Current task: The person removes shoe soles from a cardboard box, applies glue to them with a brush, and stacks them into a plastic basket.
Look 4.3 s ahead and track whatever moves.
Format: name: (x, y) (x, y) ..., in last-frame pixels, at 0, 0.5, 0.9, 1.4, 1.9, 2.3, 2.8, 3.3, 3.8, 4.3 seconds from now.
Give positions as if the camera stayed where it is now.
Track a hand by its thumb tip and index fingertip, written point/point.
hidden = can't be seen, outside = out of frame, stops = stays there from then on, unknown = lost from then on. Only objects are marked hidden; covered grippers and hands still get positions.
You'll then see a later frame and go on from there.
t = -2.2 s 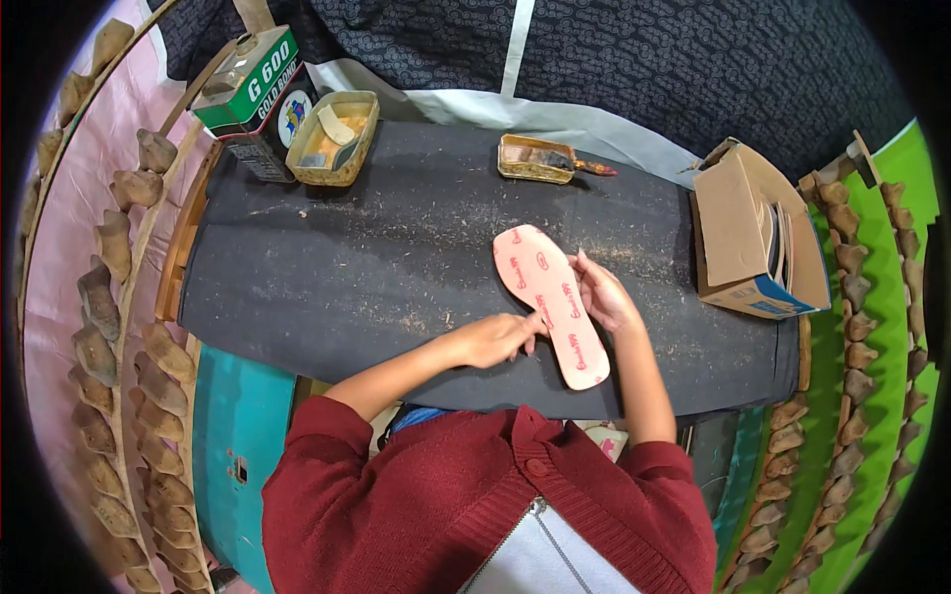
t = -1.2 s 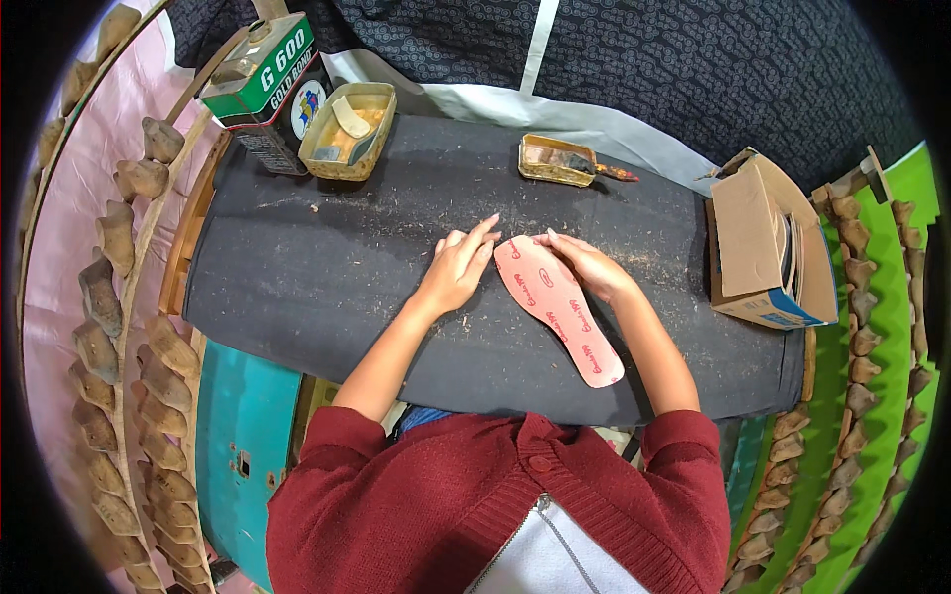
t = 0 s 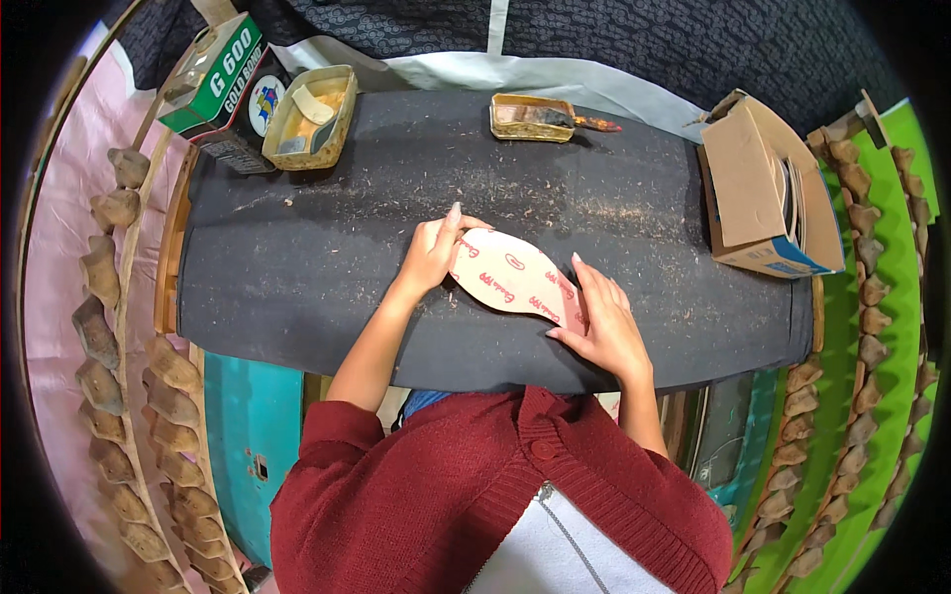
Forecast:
pink printed insole: (532, 284) (521, 264) (526, 246) (530, 246) (528, 245) (529, 246) (522, 257) (529, 249) (523, 256) (528, 249)
glue brush: (575, 120) (575, 120) (575, 120) (575, 120) (571, 116) (586, 121) (563, 221) (643, 247) (572, 238) (649, 248)
left hand: (457, 208)/(485, 230) (434, 202)/(458, 218) (466, 294)/(466, 210) (467, 286)/(466, 214) stops
right hand: (557, 335)/(578, 260) (565, 297)/(565, 231) (569, 273)/(558, 214) (613, 151)/(618, 137) (583, 108)/(577, 116) (606, 119)/(599, 112) (589, 212)/(579, 209) (668, 241)/(659, 238) (599, 233)/(589, 230) (675, 245)/(665, 242)

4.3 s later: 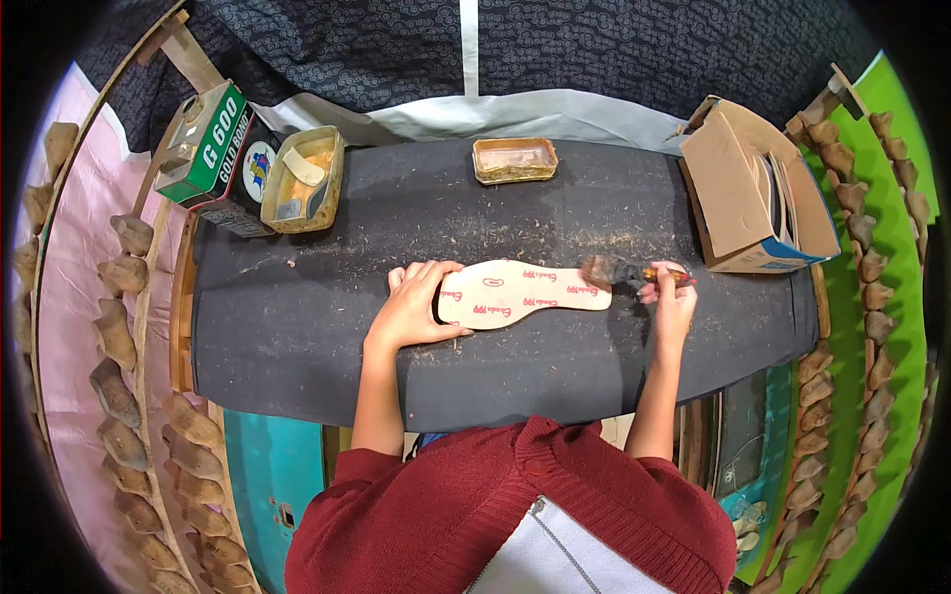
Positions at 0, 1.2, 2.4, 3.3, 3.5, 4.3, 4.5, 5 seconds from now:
pink printed insole: (523, 290) (521, 291) (522, 291) (522, 290) (521, 289) (483, 279) (464, 277) (480, 282)
glue brush: (637, 273) (591, 281) (648, 291) (661, 278) (657, 250) (557, 156) (545, 157) (545, 157)
left hand: (465, 334)/(459, 270) (465, 333)/(458, 271) (463, 334)/(457, 270) (463, 333)/(456, 270) (462, 332)/(456, 269) (439, 319)/(426, 236) (418, 312)/(413, 232) (404, 317)/(416, 230)
right hand: (664, 265)/(654, 263) (616, 272)/(608, 269) (667, 278)/(661, 276) (682, 264)/(674, 265) (681, 240)/(671, 239) (576, 147)/(569, 156) (583, 168)/(574, 174) (606, 274)/(569, 286)

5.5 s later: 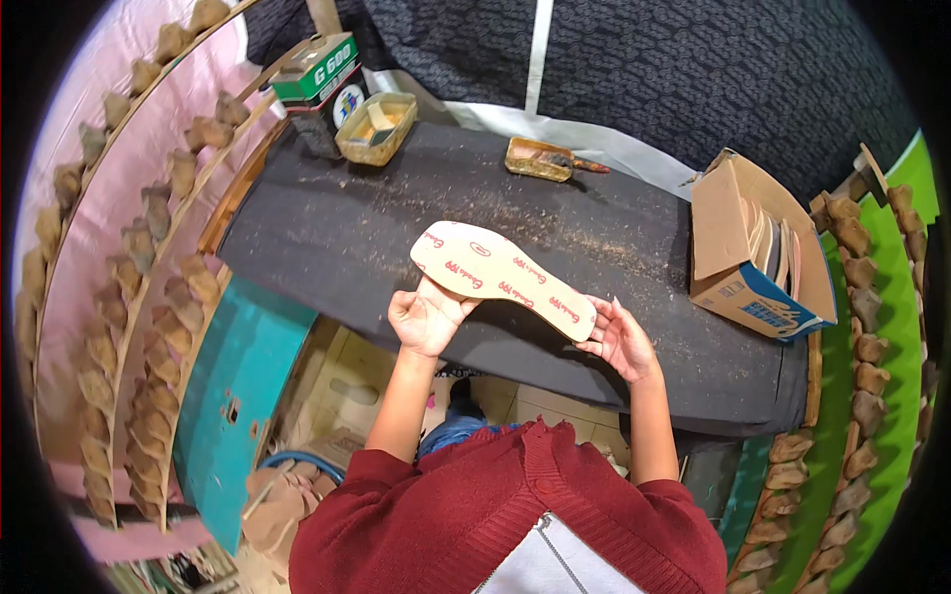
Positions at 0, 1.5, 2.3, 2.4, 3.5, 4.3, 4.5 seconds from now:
pink printed insole: (505, 275) (296, 554) (263, 551) (265, 552) (274, 555) hidden hidden
left hand: (411, 291)/(448, 245) (285, 554)/(283, 534) (272, 553)/(265, 541) (275, 551)/(267, 543) (397, 455)/(360, 423) unknown
right hand: (616, 297)/(582, 300) (367, 475)/(365, 471) (307, 486)/(311, 477) (307, 490)/(311, 479) (502, 428)/(496, 408) (719, 396)/(717, 377) (741, 368)/(741, 349)

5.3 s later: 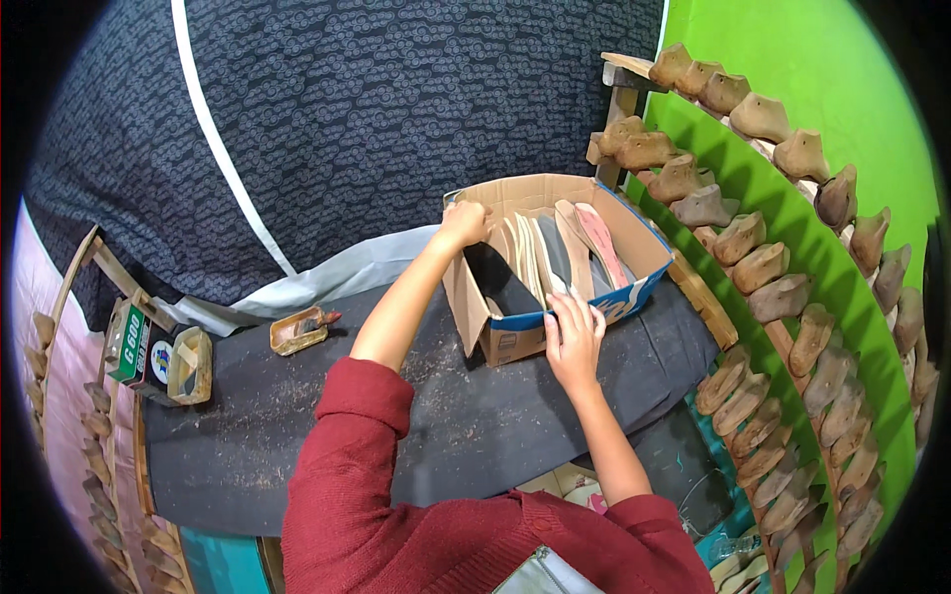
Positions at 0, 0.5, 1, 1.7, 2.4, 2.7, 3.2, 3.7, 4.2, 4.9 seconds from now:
glue brush: (315, 322) (315, 322) (315, 322) (315, 322) (315, 322) (315, 322) (315, 322) (315, 322) (320, 321) (296, 368)
plain beige insole: (499, 249) (499, 249) (524, 249) (553, 264) (435, 331) (378, 395) (304, 398) (305, 397) (296, 393) (295, 398)
left hand: (481, 221)/(489, 212) (479, 232)/(487, 225) (528, 206)/(535, 201) (556, 194)/(563, 179) (341, 319)/(345, 298) (297, 388)/(306, 370) (231, 391)/(253, 372) stops
right hand: (550, 318)/(554, 299) (548, 319)/(551, 300) (550, 319)/(553, 298) (547, 371)/(563, 341) (522, 395)/(518, 373) (474, 394)/(465, 376) (372, 388)/(364, 385) (353, 349)/(355, 340) (338, 305)/(343, 308) (331, 356)/(326, 357)

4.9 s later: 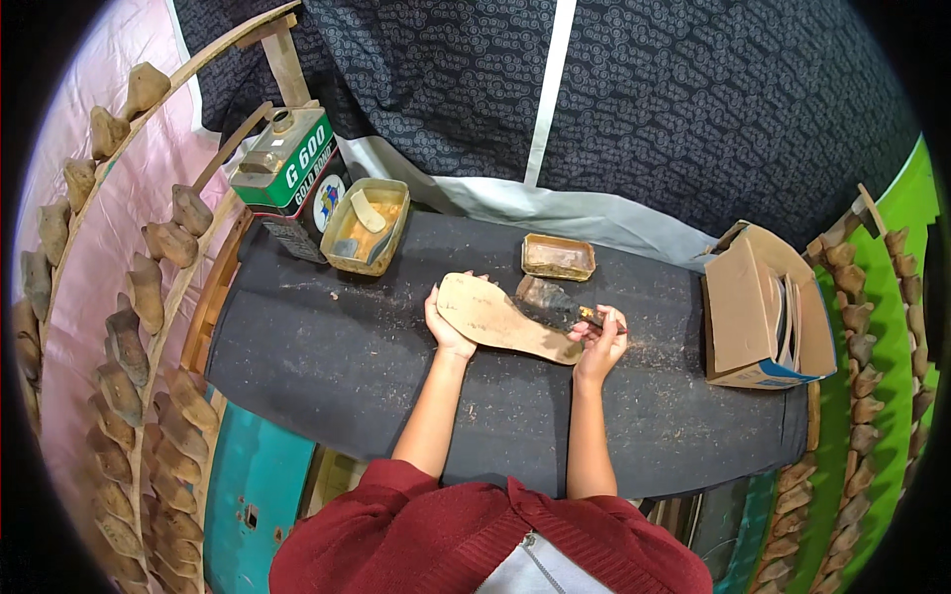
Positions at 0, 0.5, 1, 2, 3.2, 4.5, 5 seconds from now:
glue brush: (572, 307) (526, 306) (569, 323) (588, 324) (606, 336) (556, 333) (624, 350)
right hand: (614, 313)/(600, 309) (565, 320)/(553, 309) (607, 315)/(592, 317) (632, 311)/(609, 316) (650, 321)/(628, 327) (606, 318)/(586, 326) (662, 333)/(646, 340)

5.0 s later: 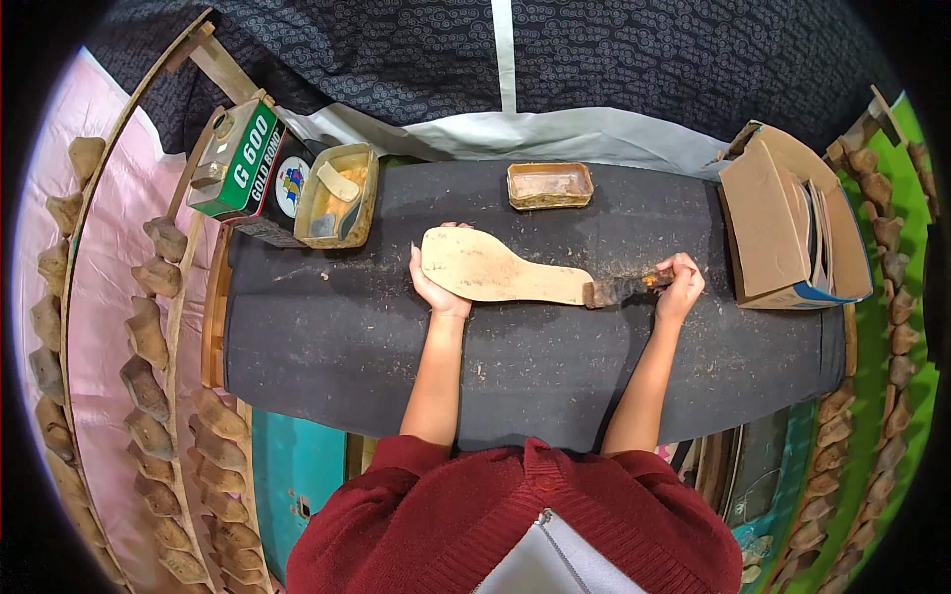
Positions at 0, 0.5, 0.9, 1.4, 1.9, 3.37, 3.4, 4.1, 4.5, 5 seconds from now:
glue brush: (636, 284) (566, 266) (634, 270) (572, 262) (637, 267) (601, 267) (607, 268) (574, 268) (644, 282) (601, 206)
right hand: (679, 257)/(662, 267) (624, 240)/(602, 248) (679, 245)/(660, 254) (631, 238)/(612, 246) (684, 246)/(666, 252) (652, 241)/(633, 253) (658, 242)/(639, 254) (633, 242)/(612, 252) (687, 254)/(671, 268) (634, 234)/(627, 228)

